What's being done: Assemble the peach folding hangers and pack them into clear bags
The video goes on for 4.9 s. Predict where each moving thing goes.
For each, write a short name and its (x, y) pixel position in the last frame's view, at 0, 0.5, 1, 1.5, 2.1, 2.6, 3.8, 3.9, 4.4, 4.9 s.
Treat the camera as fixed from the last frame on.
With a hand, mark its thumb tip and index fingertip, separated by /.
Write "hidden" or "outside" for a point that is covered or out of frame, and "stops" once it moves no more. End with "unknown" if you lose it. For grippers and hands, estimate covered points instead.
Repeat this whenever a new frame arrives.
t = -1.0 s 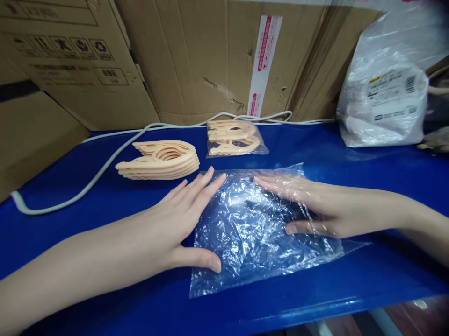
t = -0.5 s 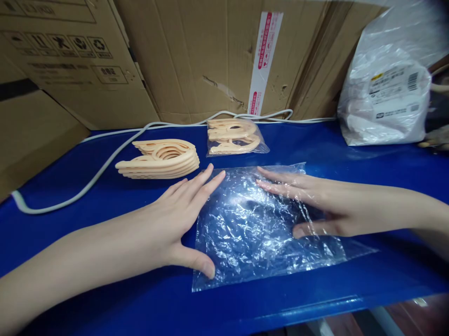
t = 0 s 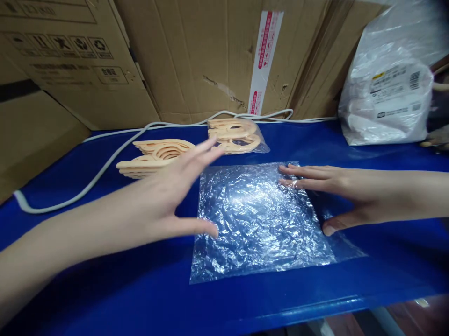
peach folding hanger: (159, 152) (159, 152) (161, 148) (252, 219) (278, 196) (290, 185) (237, 182) (235, 182) (235, 183) (239, 181)
left hand: (215, 228)/(223, 147) (155, 164)/(150, 112) (164, 151)/(159, 117) (252, 254)/(263, 162) (195, 255)/(217, 168) (194, 254)/(215, 177) (208, 249)/(223, 189) (204, 256)/(226, 193) (208, 253)/(234, 200) (202, 248)/(229, 197)
right hand: (318, 226)/(280, 180) (319, 227)/(279, 178) (309, 172)/(303, 167) (283, 266)/(290, 146) unknown

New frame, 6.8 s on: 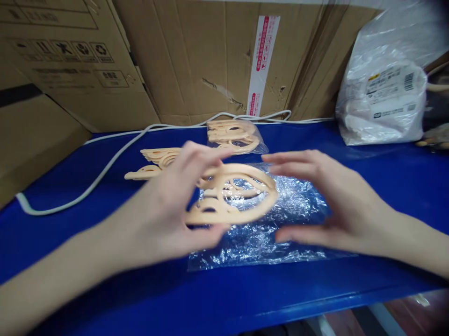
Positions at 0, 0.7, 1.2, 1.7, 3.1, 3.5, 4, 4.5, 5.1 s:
clear plastic bag: (260, 227) (260, 227) (257, 216) stops
peach folding hanger: (228, 194) (280, 200) (308, 203) (275, 219) (238, 224) stops
peach folding hanger: (154, 162) (154, 162) (154, 162) (154, 162) (154, 162) (154, 162) (165, 162) (164, 161) (182, 153)
left hand: (223, 218)/(235, 151) (212, 204)/(216, 207) (214, 217)/(243, 202) (221, 255)/(233, 184) (226, 256)/(213, 205) (205, 196)/(201, 154) (172, 172)/(169, 142) (170, 172)/(170, 139) (190, 172)/(191, 129)

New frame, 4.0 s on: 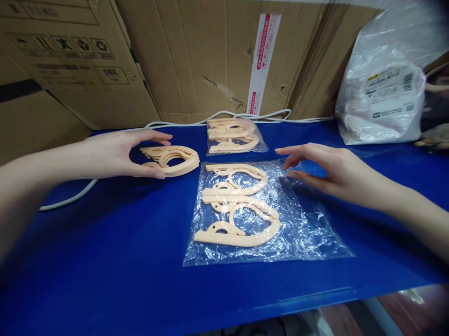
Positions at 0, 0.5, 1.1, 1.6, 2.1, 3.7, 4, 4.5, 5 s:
peach folding hanger: (166, 159) (165, 158) (184, 151) (250, 191) (263, 200) hidden (291, 178) (258, 179) (241, 181)
left hand: (173, 169)/(169, 139) (170, 169)/(170, 137) (190, 169)/(191, 126) (252, 217)/(258, 156) (270, 231)/(267, 168) (228, 196)/(237, 195) (228, 193)/(235, 193) (195, 189)/(187, 206) (201, 192)/(194, 202)
right hand: (290, 176)/(274, 155) (246, 194)/(234, 162) (248, 192)/(236, 155) (260, 238)/(246, 135) (275, 221)/(246, 164) unknown

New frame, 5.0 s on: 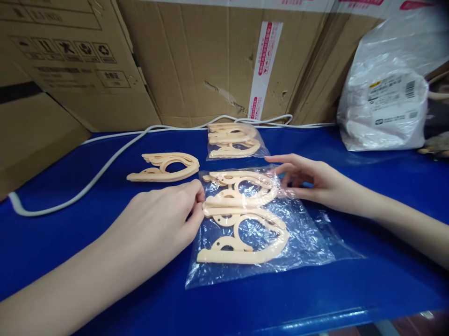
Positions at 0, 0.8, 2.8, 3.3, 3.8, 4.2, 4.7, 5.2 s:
peach folding hanger: (164, 166) (164, 166) (164, 166) (164, 166) (164, 166) (164, 166) (166, 164) (260, 216)
left hand: (200, 200)/(192, 210) (200, 206)/(187, 220) unknown
right hand: (278, 192)/(263, 159) (276, 187)/(260, 158) (273, 193)/(262, 167) (274, 197)/(263, 160) (287, 246)/(260, 165) (288, 238)/(264, 163) (310, 173)/(310, 113) (304, 196)/(282, 153)

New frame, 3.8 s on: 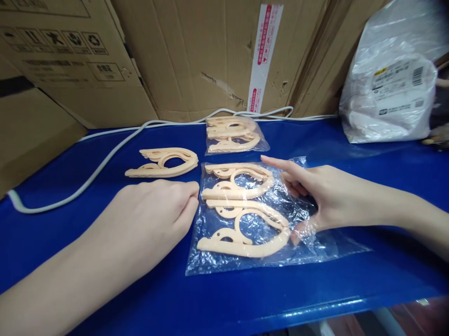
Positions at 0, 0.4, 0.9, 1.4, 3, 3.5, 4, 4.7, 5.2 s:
peach folding hanger: (163, 161) (163, 161) (163, 159) (259, 208) hidden (320, 208) (285, 228) (250, 228) (246, 228)
right hand: (286, 238)/(259, 158) (287, 231)/(263, 156) (311, 164)/(311, 101) (304, 187)/(281, 143) unknown

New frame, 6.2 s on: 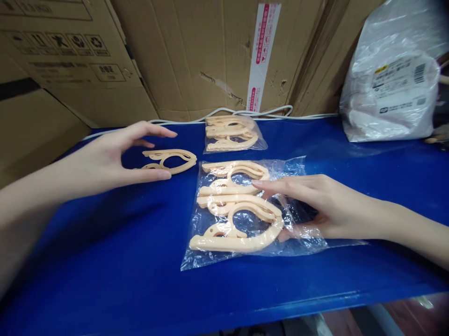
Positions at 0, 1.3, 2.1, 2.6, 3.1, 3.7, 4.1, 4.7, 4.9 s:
clear plastic bag: (254, 211) (271, 225) (271, 225) (271, 225) (256, 210) stops
peach folding hanger: (164, 162) (232, 202) (238, 198) (273, 200) (353, 171) (270, 190) (245, 190) (233, 188) (235, 188)
left hand: (174, 169)/(171, 138) (234, 226)/(234, 163) (237, 235)/(239, 158) (249, 270)/(240, 154) (233, 246)/(230, 159) (229, 237)/(231, 165) (226, 214)/(231, 165) (227, 209)/(232, 168) (234, 219)/(246, 181)
right hand: (280, 233)/(248, 184) (286, 205)/(283, 188) (278, 224)/(272, 178) (285, 237)/(269, 160) (355, 178)/(324, 139) (296, 212)/(270, 151) (288, 206)/(265, 150) (274, 197)/(261, 155) (308, 155)/(292, 134)

